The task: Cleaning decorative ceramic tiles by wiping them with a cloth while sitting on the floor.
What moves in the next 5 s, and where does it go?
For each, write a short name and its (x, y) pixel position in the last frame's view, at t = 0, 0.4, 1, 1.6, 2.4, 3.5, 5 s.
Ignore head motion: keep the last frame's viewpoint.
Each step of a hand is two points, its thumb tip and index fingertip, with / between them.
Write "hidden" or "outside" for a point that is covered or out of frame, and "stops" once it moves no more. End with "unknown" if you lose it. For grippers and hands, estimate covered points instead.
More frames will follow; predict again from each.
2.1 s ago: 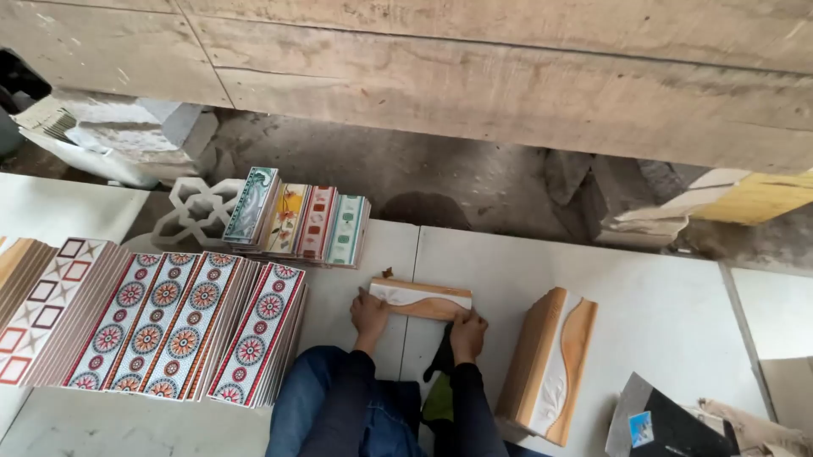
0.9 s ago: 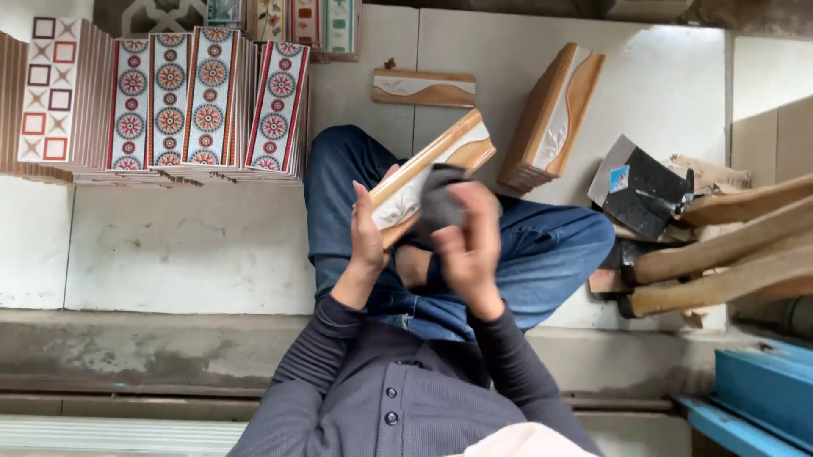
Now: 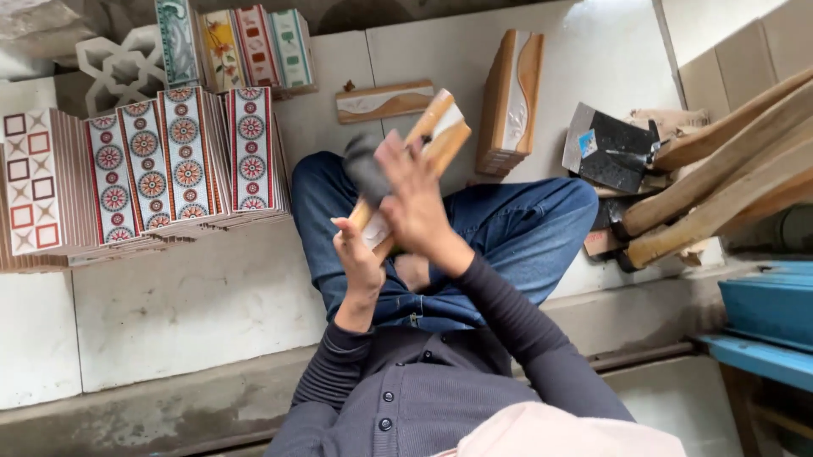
tan and white wave-pattern tile: (406, 174) (401, 163) (402, 206) (414, 199) (401, 178) (402, 139) (394, 156)
grey and green cloth: (368, 168) (373, 196) (411, 145) (481, 162) (393, 216) (372, 180) (354, 174)
left hand: (336, 217)/(371, 197) (346, 219)/(372, 187) (382, 233)/(388, 196) (364, 235)/(383, 201) (329, 216)/(361, 213) (320, 161)/(368, 158) (327, 170)/(353, 158)
right hand: (382, 204)/(380, 149) (390, 208)/(403, 160) (431, 120)/(424, 98) (496, 109)/(481, 113) (350, 219)/(329, 209) (361, 205)/(357, 179) (343, 201)/(331, 185)

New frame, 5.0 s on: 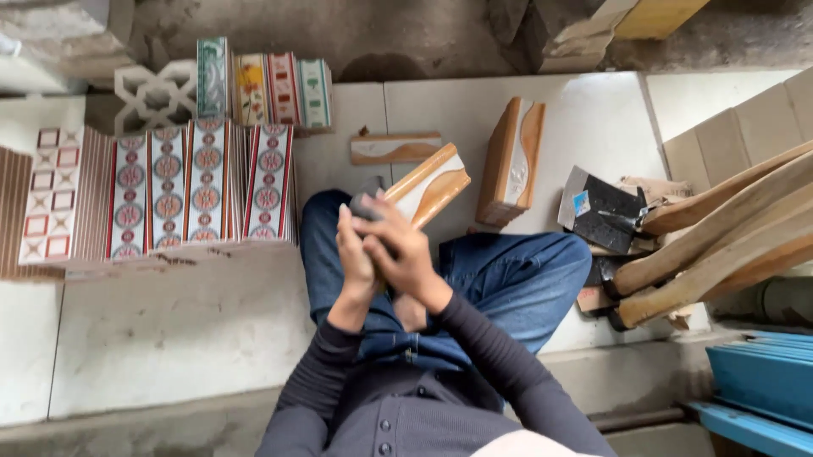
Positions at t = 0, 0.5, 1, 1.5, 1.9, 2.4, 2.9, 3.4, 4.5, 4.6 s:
tan and white wave-pattern tile: (409, 201) (396, 202) (387, 203) (399, 201) (412, 189) (407, 201) (424, 215) (411, 200) (387, 187) (378, 179)
grey and green cloth: (368, 213) (448, 157) (446, 143) (407, 221) (377, 236) (456, 150) (463, 174) (406, 241) (389, 210) (391, 193)
left hand: (346, 208)/(371, 199) (337, 223)/(369, 200) (321, 230)/(356, 201) (328, 232)/(356, 206) (336, 222)/(366, 194) (347, 240)/(376, 208) (372, 264)/(398, 228) (407, 269)/(412, 229) (360, 201)/(409, 188) (352, 202)/(386, 183)
right hand: (363, 239)/(352, 223) (442, 154)/(439, 140) (437, 144)/(434, 131) (387, 255)/(384, 240) (364, 284)/(357, 268) (457, 155)/(480, 132) (479, 144)/(484, 133) (421, 196)/(420, 180) (382, 240)/(379, 216) (384, 211)/(384, 189)

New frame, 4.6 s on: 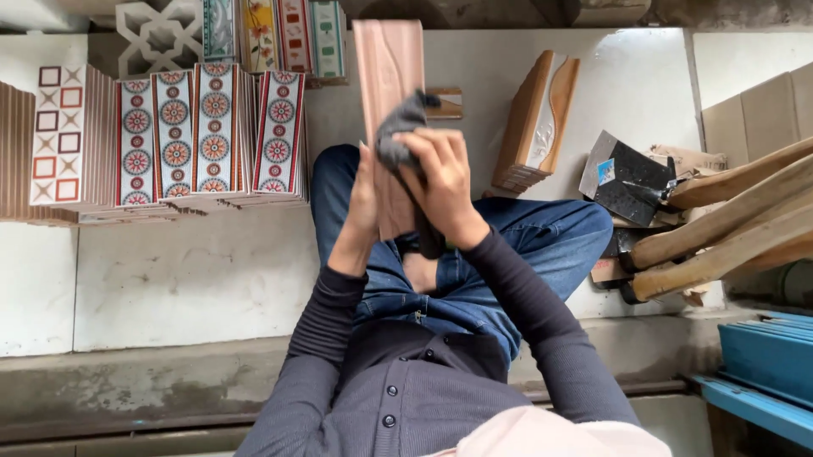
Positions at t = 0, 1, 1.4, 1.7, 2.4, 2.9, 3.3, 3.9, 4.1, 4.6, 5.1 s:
tan and white wave-pattern tile: (394, 127) (378, 109) (447, 139) (436, 168) (425, 182) (426, 194) (397, 164) (544, 106) (553, 100) (550, 99) (544, 104)
tan and white wave-pattern tile: (438, 103) (438, 103) (438, 103) (438, 103) (438, 103) (438, 103) (438, 103) (438, 103) (438, 103) (438, 103) (440, 39)
grey and green cloth: (406, 142) (411, 215) (437, 228) (471, 170) (423, 184) (416, 180) (417, 248) (469, 251) stops
left hand: (365, 151)/(402, 131) (360, 138)/(389, 121) (437, 182)/(430, 148) (426, 209)/(407, 153) (399, 196)/(435, 190) (411, 195)/(436, 182) (394, 177)/(395, 152) (533, 117)/(520, 86) (541, 113)/(532, 84) (533, 116)/(523, 91) (414, 105)/(394, 96)
right hand: (398, 161)/(400, 136) (408, 197)/(409, 185) (442, 168)/(451, 144) (465, 161)/(459, 151) (436, 176)/(424, 163) (419, 173)/(406, 160) (414, 237)/(419, 229) (535, 175)/(537, 173) (544, 163)/(550, 160) (546, 161)/(555, 154) (460, 139)/(469, 120)

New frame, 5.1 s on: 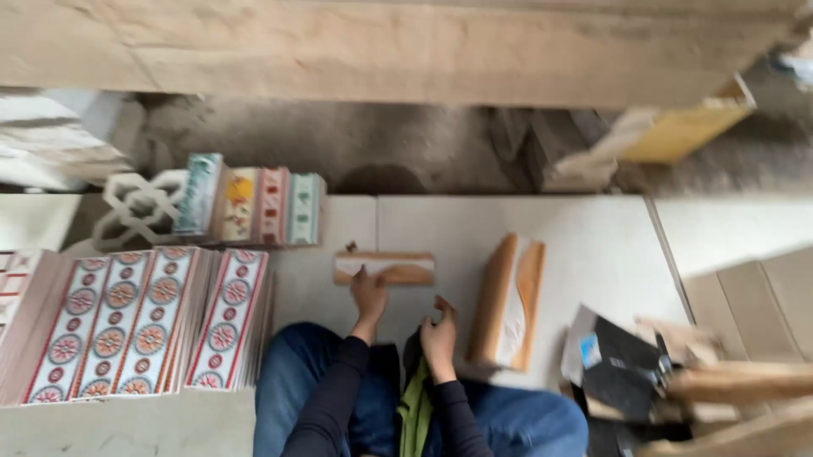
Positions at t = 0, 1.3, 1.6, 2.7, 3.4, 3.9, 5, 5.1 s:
tan and white wave-pattern tile: (385, 268) (364, 376) (394, 392) outside outside (331, 448) (343, 453) (349, 454)
grey and green cloth: (414, 400) (414, 400) (390, 410) (372, 433) outside (317, 445) outside outside
left hand: (384, 274)/(364, 263) (327, 377)/(325, 365) (329, 398)/(357, 392) outside/(324, 450) outside/(309, 433) (261, 456)/(288, 418) outside/(319, 426) outside/(305, 413)
right hand: (428, 318)/(438, 298) (464, 337)/(459, 322) (345, 439)/(333, 401) (369, 422)/(406, 380) outside outside/(310, 428) outside outside

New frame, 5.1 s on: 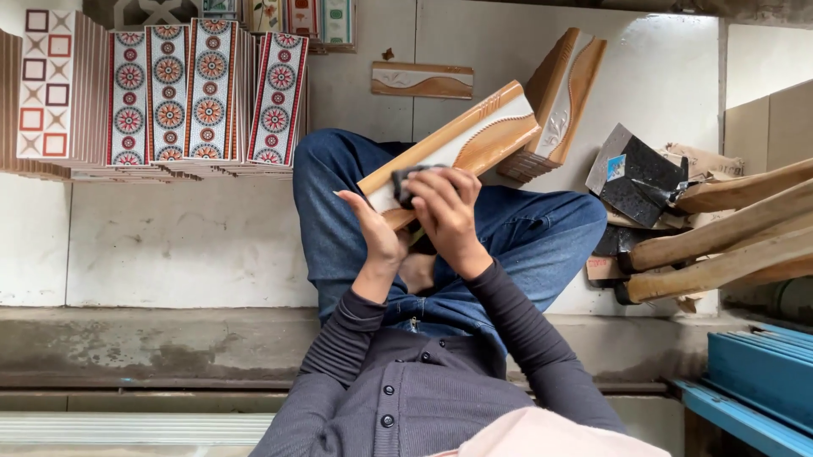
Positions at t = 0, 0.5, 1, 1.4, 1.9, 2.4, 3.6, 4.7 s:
tan and white wave-pattern tile: (450, 152) (451, 153) (435, 141) (425, 150) (426, 149) (435, 145) (425, 158) (429, 177)
grey and green cloth: (414, 187) (440, 200) (446, 173) (437, 181) (401, 206) (416, 211) (501, 120) (435, 149)
left hand: (341, 188)/(386, 159) (362, 178)/(392, 170) (354, 177)/(389, 164) (351, 189)/(382, 174) (353, 182)/(381, 172) (343, 179)/(370, 166) (353, 196)/(379, 182) (372, 205)/(394, 205)
right hand: (411, 201)/(405, 182) (432, 205)/(432, 196) (455, 164)/(450, 155) (445, 165)/(444, 159) (393, 211)/(393, 202) (420, 219)/(414, 207) (510, 116)/(510, 95) (439, 150)/(432, 134)

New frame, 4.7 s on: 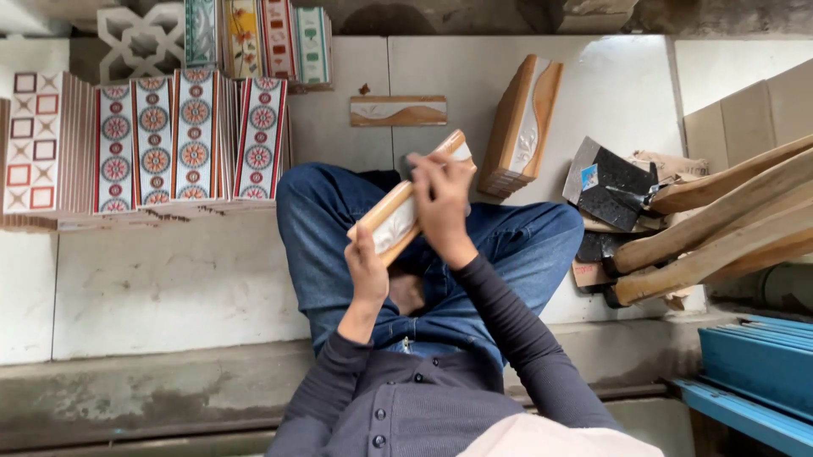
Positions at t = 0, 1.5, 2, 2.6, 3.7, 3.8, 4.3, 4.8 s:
tan and white wave-pattern tile: (413, 198) (409, 173) (408, 181) (430, 187) (415, 182) (422, 176) (428, 171) (414, 167)
grey and green cloth: (417, 171) (444, 185) (429, 177) (476, 129) (458, 205) (460, 190) (407, 225) (416, 202)
left hand: (359, 229)/(382, 227) (346, 203)/(361, 197) (362, 214)/(366, 203) (380, 221)/(385, 207) (348, 212)/(371, 199) (350, 207)/(376, 196) (332, 202)/(383, 188) (336, 205)/(365, 181)
right hand: (419, 172)/(411, 158) (441, 172)/(444, 168) (425, 178)/(423, 171) (486, 121)/(481, 108) (478, 163)/(476, 154) (470, 165)/(469, 155) (389, 242)/(378, 227) (419, 208)/(413, 198)

